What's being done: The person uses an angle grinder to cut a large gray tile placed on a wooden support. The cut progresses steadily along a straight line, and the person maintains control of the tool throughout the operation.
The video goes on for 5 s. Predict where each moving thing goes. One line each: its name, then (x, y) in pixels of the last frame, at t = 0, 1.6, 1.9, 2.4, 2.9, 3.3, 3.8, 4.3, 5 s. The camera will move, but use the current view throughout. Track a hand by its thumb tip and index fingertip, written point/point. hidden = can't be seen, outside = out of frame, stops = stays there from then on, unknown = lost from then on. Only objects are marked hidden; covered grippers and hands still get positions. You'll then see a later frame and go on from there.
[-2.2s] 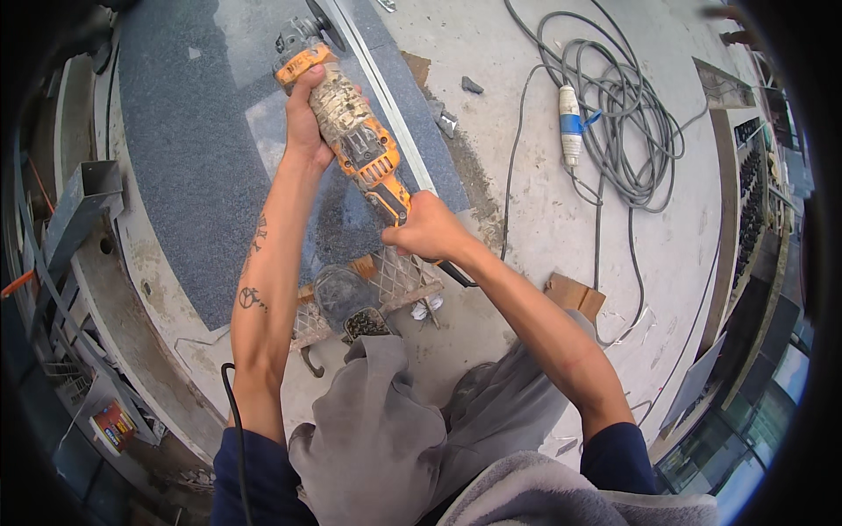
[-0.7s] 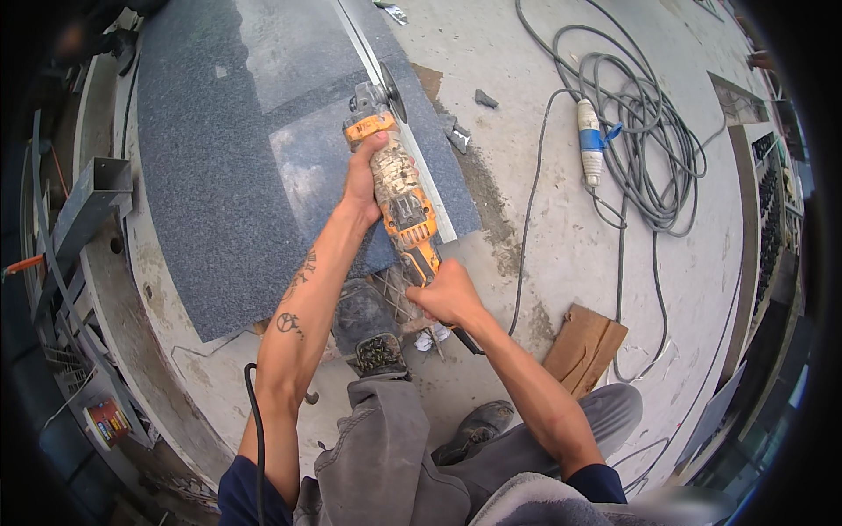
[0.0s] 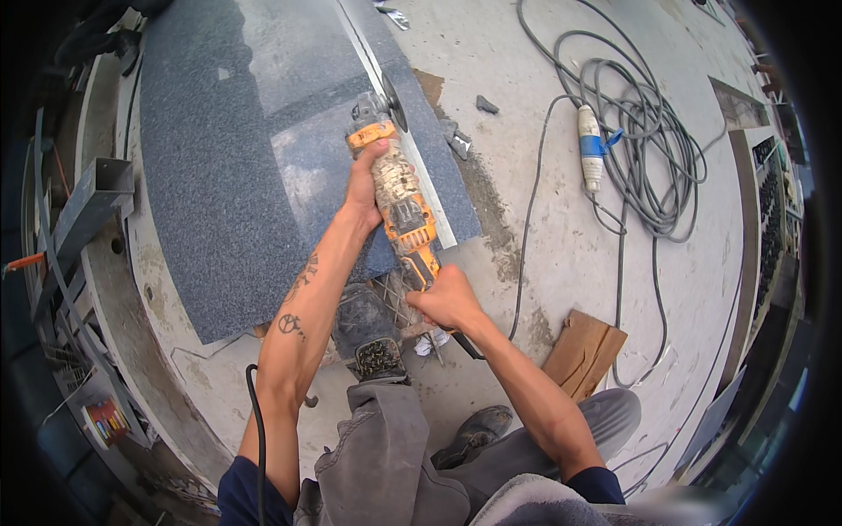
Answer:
orange angle grinder: (400, 199) (400, 191) (401, 196) (399, 192) (399, 194) (402, 201) (407, 214) (398, 180) (403, 202)
left hand: (383, 141)/(401, 149) (381, 134)/(400, 145) (382, 135)/(400, 146) (379, 131)/(398, 142) (382, 134)/(399, 144) (385, 141)/(403, 149) (389, 153)/(405, 160) (379, 124)/(398, 138) (385, 141)/(404, 151)
right hand: (413, 297)/(427, 308) (412, 300)/(421, 308) (413, 301)/(422, 309) (410, 297)/(418, 303) (411, 300)/(419, 305) (413, 305)/(422, 313) (416, 318)/(425, 325) (410, 290)/(419, 295) (416, 310)/(425, 314)

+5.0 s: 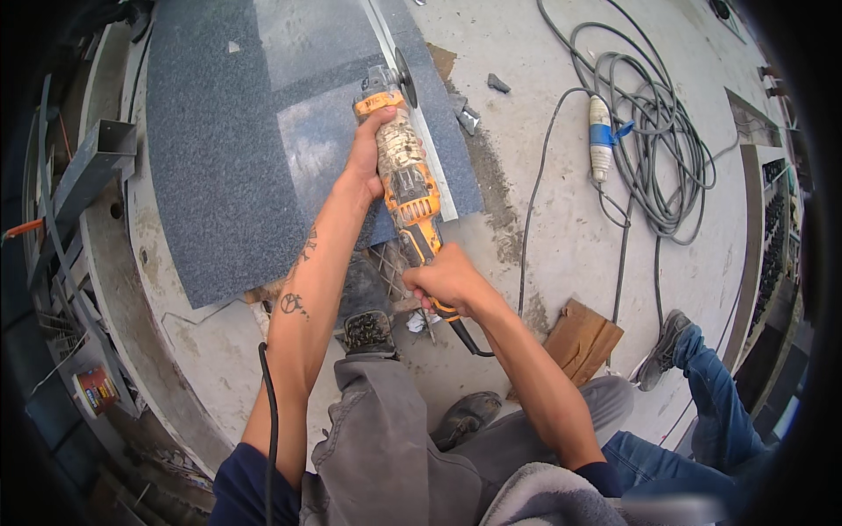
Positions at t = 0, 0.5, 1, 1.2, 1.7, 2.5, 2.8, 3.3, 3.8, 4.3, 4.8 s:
orange angle grinder: (405, 170) (405, 167) (408, 177) (408, 177) (407, 176) (414, 199) (409, 180) (414, 195) (416, 206) (417, 210) (415, 202)
left hand: (391, 108)/(410, 121) (391, 106)/(408, 120) (393, 113)/(410, 126) (393, 115)/(411, 127) (394, 115)/(412, 127) (399, 134)/(415, 145) (395, 118)/(412, 130) (399, 129)/(415, 141) (402, 136)/(417, 146) (402, 140)/(417, 149) (400, 133)/(415, 142)
right hand: (410, 282)/(419, 287) (410, 279)/(419, 283) (412, 287)/(420, 292) (412, 289)/(421, 293) (413, 287)/(422, 293) (413, 305)/(424, 312) (413, 290)/(422, 296) (416, 301)/(425, 305) (419, 310)/(428, 315) (421, 314)/(430, 318) (419, 307)/(428, 311)

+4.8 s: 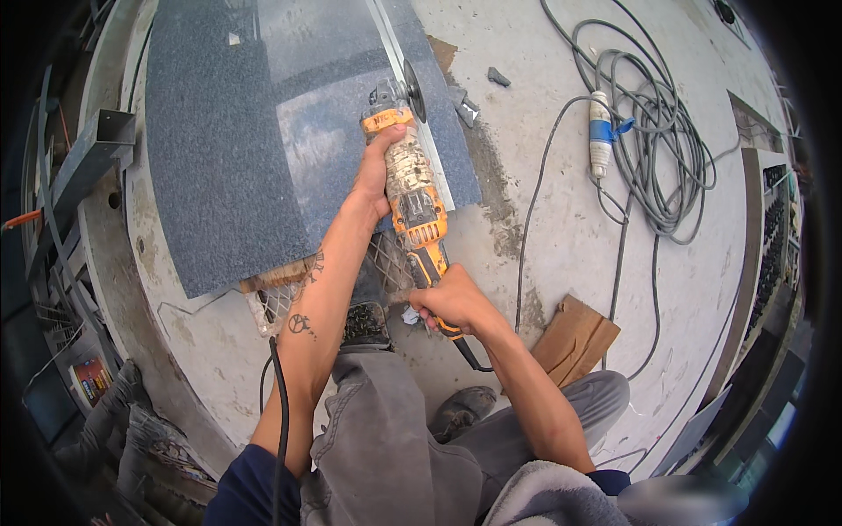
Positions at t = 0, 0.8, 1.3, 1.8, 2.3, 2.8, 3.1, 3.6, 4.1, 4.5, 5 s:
orange angle grinder: (412, 192) (405, 166) (408, 175) (409, 182) (410, 185) (413, 191) (414, 195) (414, 202) (406, 161) (413, 193) (417, 211)
left hand: (398, 122)/(413, 132) (395, 106)/(411, 117) (396, 113)/(412, 125) (398, 120)/(414, 131) (399, 121)/(417, 133) (401, 127)/(418, 137) (402, 130)/(418, 140) (404, 137)/(420, 148) (396, 103)/(414, 118) (402, 127)/(417, 140) (406, 142)/(420, 153)
right hand: (414, 298)/(423, 302) (408, 278)/(416, 280) (410, 287)/(419, 291) (413, 295)/(421, 297) (413, 297)/(423, 299) (415, 302)/(425, 305) (415, 304)/(425, 309) (416, 309)/(426, 314) (410, 280)/(420, 281) (415, 304)/(424, 306) (419, 316)/(427, 319)

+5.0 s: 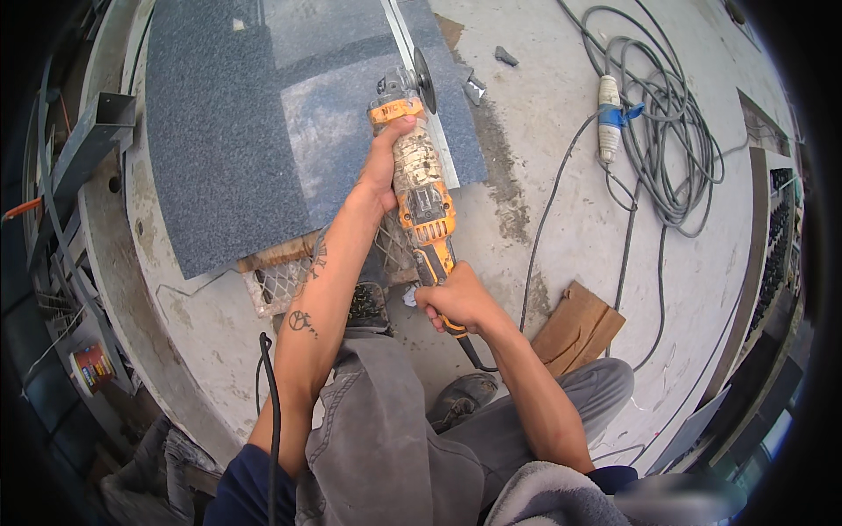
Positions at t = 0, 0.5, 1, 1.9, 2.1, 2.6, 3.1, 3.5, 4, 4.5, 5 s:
orange angle grinder: (421, 187) (423, 196) (421, 191) (415, 153) (421, 180) (427, 199) (429, 208) (430, 215) (420, 180) (423, 195) (427, 202)
left hand: (410, 116)/(425, 129) (411, 125)/(426, 136) (411, 118)/(425, 130) (405, 93)/(421, 109) (409, 111)/(425, 124) (415, 130)/(430, 142) (418, 138)/(433, 150) (419, 145)/(433, 155) (409, 115)/(425, 124) (413, 123)/(428, 133) (414, 130)/(429, 140)
right hand: (420, 297)/(429, 300) (421, 304)/(431, 308) (422, 300)/(432, 303) (417, 272)/(427, 274) (423, 292)/(433, 296) (428, 309)/(438, 313) (429, 317)/(440, 322) (432, 323)/(440, 326) (422, 297)/(432, 300) (423, 303)/(433, 306) (426, 311)/(436, 315)

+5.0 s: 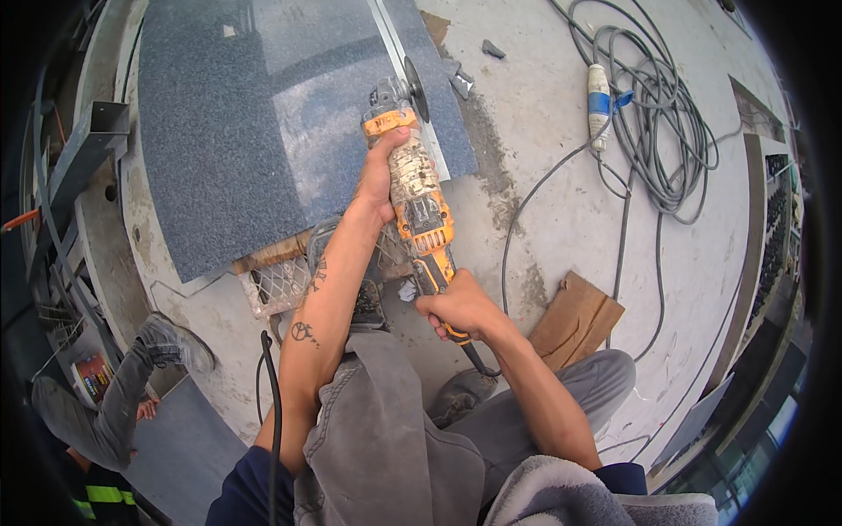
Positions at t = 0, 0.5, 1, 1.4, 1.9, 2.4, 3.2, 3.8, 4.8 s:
orange angle grinder: (417, 196) (419, 206) (413, 182) (411, 169) (415, 185) (415, 186) (413, 178) (413, 175) (424, 215)
left hand: (402, 125)/(418, 135) (406, 136)/(420, 146) (400, 116)/(417, 128) (398, 106)/(414, 117) (402, 120)/(418, 131) (403, 121)/(417, 133) (401, 120)/(417, 132) (402, 112)/(418, 125) (411, 146)/(426, 157)
right hand: (420, 305)/(431, 308) (420, 312)/(431, 317) (418, 296)/(430, 299) (414, 283)/(425, 289) (425, 294)/(448, 293) (426, 294)/(442, 292) (427, 290)/(441, 291) (429, 287)/(442, 289) (435, 316)/(447, 316)

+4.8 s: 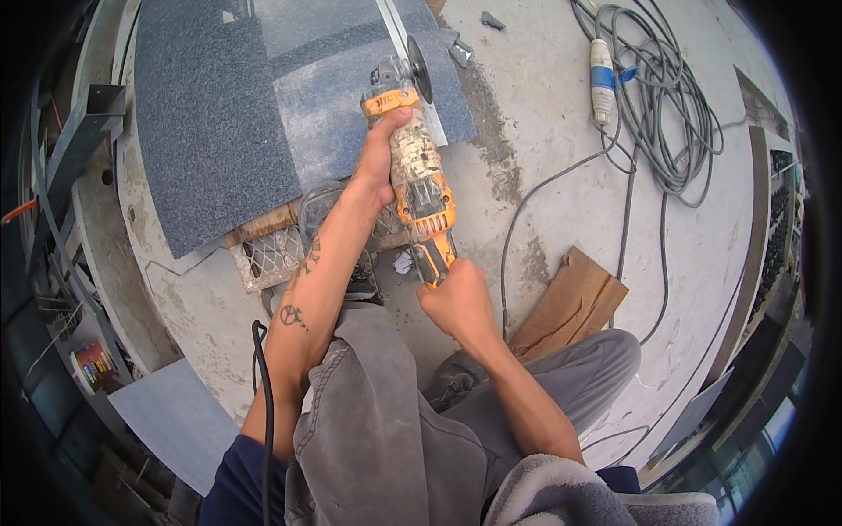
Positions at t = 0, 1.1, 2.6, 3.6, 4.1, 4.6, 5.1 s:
orange angle grinder: (420, 180) (426, 206) (433, 235) (433, 230) (409, 139) (434, 222) (438, 239)
left hand: (406, 109)/(423, 123) (415, 134)/(429, 148) (426, 166)/(437, 175) (422, 160)/(437, 170) (398, 77)/(414, 89) (422, 152)/(435, 163) (427, 170)/(439, 180)
right hand: (431, 287)/(444, 288) (438, 308)/(451, 311) (442, 333)/(456, 328) (443, 329)/(454, 324) (426, 255)/(437, 259) (443, 325)/(458, 324) (447, 338)/(459, 338)

